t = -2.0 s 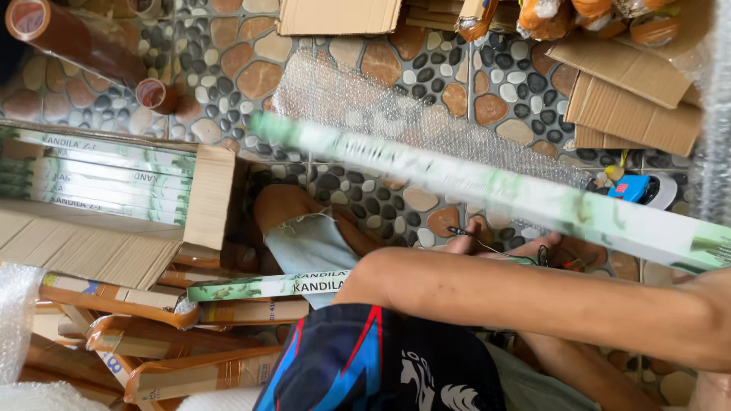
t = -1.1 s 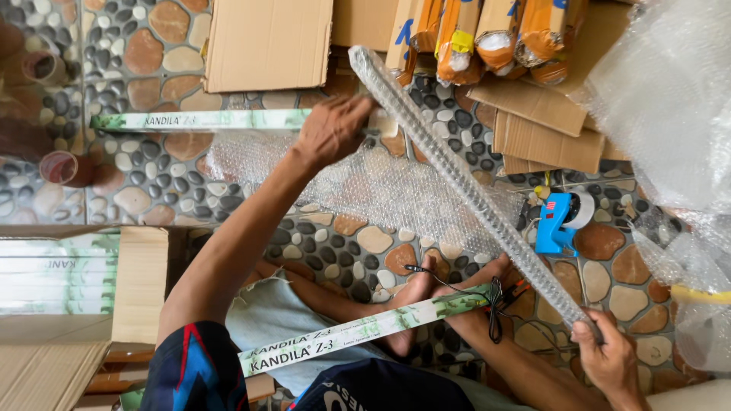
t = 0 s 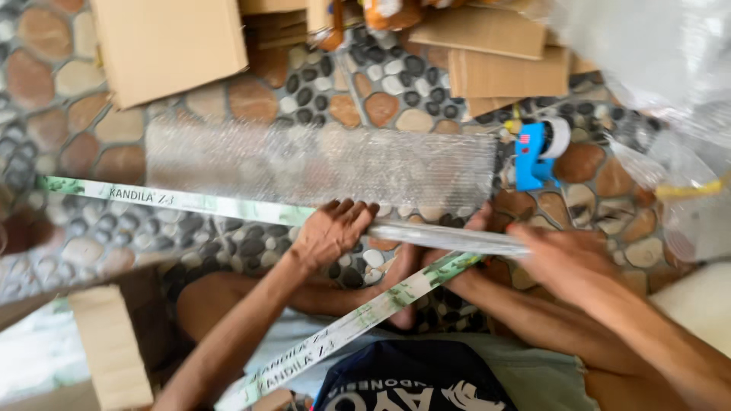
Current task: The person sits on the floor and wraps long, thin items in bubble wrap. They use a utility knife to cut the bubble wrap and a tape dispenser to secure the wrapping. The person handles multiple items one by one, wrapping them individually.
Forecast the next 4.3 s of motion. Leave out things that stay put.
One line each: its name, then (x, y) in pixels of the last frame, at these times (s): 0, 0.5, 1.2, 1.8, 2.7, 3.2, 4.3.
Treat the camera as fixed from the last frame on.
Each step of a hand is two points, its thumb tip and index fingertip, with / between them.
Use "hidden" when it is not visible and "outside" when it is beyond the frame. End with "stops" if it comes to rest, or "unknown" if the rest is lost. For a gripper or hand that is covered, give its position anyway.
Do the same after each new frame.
long green and white Kandila box: (206, 203) (219, 226) (162, 189) (178, 192) (195, 250) (207, 247) (211, 257)
bubble-wrapped tube lamp with cord: (440, 237) (444, 272) (367, 166) (373, 163) (401, 237) (403, 253) (405, 279)
left hand: (366, 226)/(375, 218) (367, 278)/(376, 247) (303, 191)/(307, 177) (292, 188)/(297, 169) (363, 260)/(368, 241) (344, 272)/(348, 249) (378, 285)/(358, 271)
right hand: (518, 268)/(507, 256) (501, 310)/(492, 270) (545, 280)/(538, 266) (511, 260)/(509, 262) (432, 227)/(435, 215) (436, 242)/(436, 247) (427, 272)/(412, 267)

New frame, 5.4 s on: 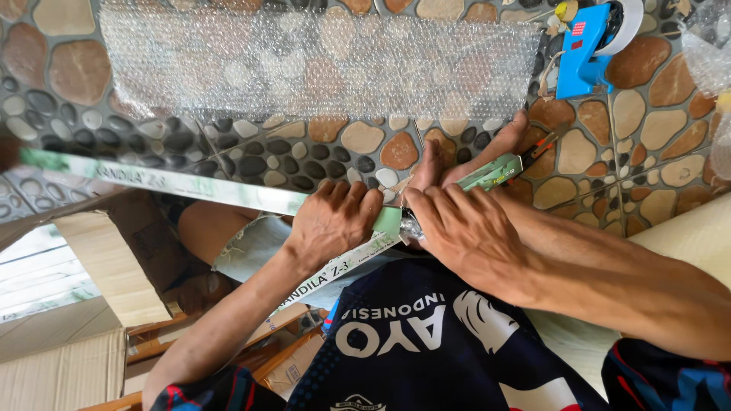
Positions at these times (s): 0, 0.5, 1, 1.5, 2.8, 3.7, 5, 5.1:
bubble-wrapped tube lamp with cord: (411, 226) (416, 216) (418, 222) (416, 225) (415, 219) (412, 221) (440, 209) (435, 209)
right hand: (424, 234)/(417, 210) (429, 227)/(420, 200) (437, 227)/(419, 211) (436, 230)/(410, 211) (423, 234)/(424, 211) (424, 236)/(416, 214) (456, 230)/(449, 218) (473, 223)/(461, 199)

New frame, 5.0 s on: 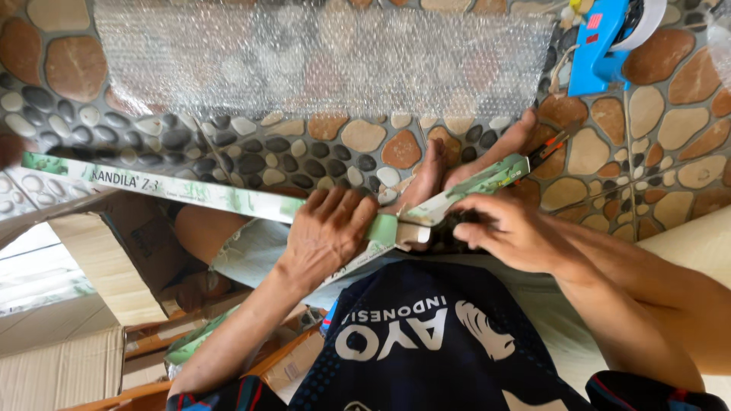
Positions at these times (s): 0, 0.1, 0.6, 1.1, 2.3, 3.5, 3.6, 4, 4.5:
long green and white Kandila box: (208, 194) (211, 195) (200, 199) (183, 218) (88, 273) (158, 234) (124, 250) (37, 190) (70, 137)
bubble-wrapped tube lamp with cord: (440, 219) (434, 219) (409, 238) (412, 248) hidden hidden hidden hidden hidden
left hand: (359, 226)/(367, 217) (359, 217)/(368, 208) (364, 224)/(371, 216) (378, 232)/(383, 229) (414, 282)/(387, 249) (413, 300)/(387, 274) (414, 307)/(387, 275) (355, 232)/(334, 210) (381, 259)/(358, 212)
right hand: (456, 242)/(449, 228) (473, 235)/(461, 209) (420, 246)/(416, 232) (410, 259)/(414, 243) (416, 269)/(417, 253) (404, 292)/(398, 280) (402, 289)/(403, 269) (423, 219)/(420, 196) (454, 225)/(442, 203)

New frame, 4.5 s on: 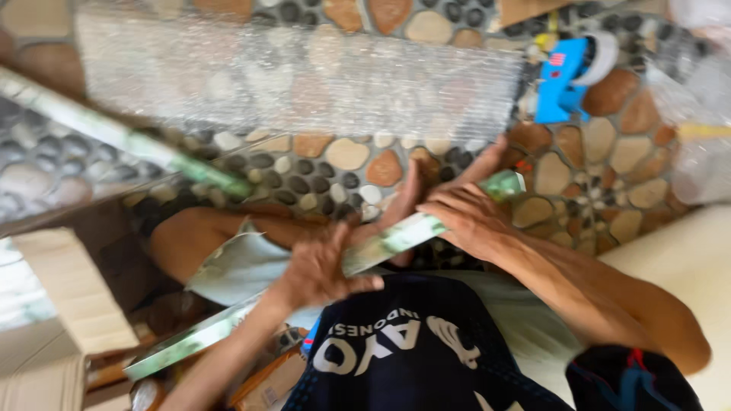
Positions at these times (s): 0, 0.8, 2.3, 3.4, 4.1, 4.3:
long green and white Kandila box: (337, 268) (313, 179) (215, 200) (211, 175) (208, 180) (203, 179)
black tube lamp with cord: hidden hidden hidden (496, 219) (520, 221) (505, 195)
left hand: (363, 272)/(339, 226) (376, 190)/(388, 178) (368, 257)/(333, 222) (331, 196)/(339, 197) (351, 202)/(350, 201) (337, 193)/(336, 193)
right hand: (432, 237)/(421, 216) (576, 216)/(572, 204) (411, 244)/(423, 240) (581, 239)/(578, 241) (486, 236)/(494, 186) (589, 223)/(594, 188)

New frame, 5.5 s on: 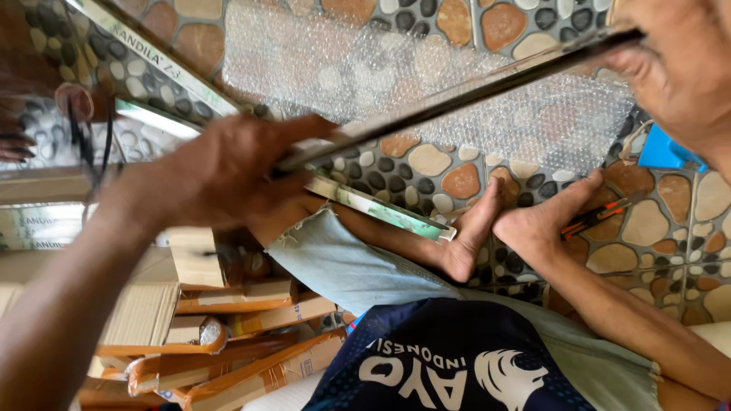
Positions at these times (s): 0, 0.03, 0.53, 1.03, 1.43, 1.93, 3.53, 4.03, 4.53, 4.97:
black tube lamp with cord: (457, 103) (446, 95) (356, 60) (369, 79) (366, 70) (382, 77) (339, 31) (339, 31) (339, 31) (336, 26)
long bubble wrap sheet: (423, 91) (423, 91) (423, 91) (423, 91) (423, 91) (423, 91) (423, 91) (388, 74) (353, 57) (324, 43)
orange and black utility knife: (596, 215) (596, 215) (596, 215) (596, 215) (596, 215) (625, 207) (514, 10) (513, 40) (513, 68) (561, 78)
small bubble wrap piece: hidden hidden hidden hidden hidden hidden hidden hidden (527, 8) (600, 51)
left hand: (314, 182)/(345, 151) (270, 168)/(303, 135) (141, 38)/(115, 47) unknown
right hand: (578, 58)/(597, 32) (581, 64)/(597, 35) (447, 94)/(458, 86) (429, 109)/(441, 96) (418, 103)/(435, 95) (606, 181)/(645, 193) (503, 24)/(515, 11) (481, 17)/(480, 7) (501, 75)/(517, 70) (551, 86)/(571, 63)

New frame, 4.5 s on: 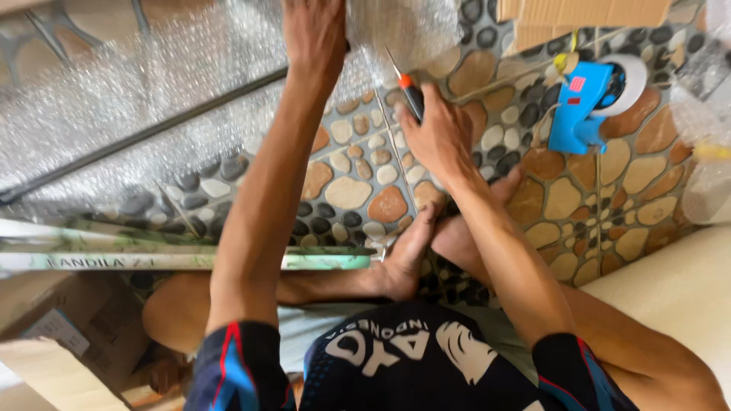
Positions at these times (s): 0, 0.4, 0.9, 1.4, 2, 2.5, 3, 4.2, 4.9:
black tube lamp with cord: (171, 120) (175, 125) (297, 168) (295, 170) (287, 177) (279, 178) (267, 176) (285, 105) (464, 223)
long bubble wrap sheet: (213, 123) (179, 112) (293, 133) (284, 135) (289, 145) (301, 139) (286, 138) (284, 116) (447, 188)
orange and black utility knife: (411, 96) (461, 93) (535, 165) stops
small bubble wrap piece: (409, 34) (495, 68) (558, 131) stops
right hand: (400, 114)/(416, 102) (454, 109)/(470, 78) (433, 175)/(435, 163) (417, 140)/(420, 145) (480, 119)/(480, 116) (425, 136)/(429, 125) (423, 138)/(437, 120) (351, 109)/(361, 54) (505, 167)/(537, 146)

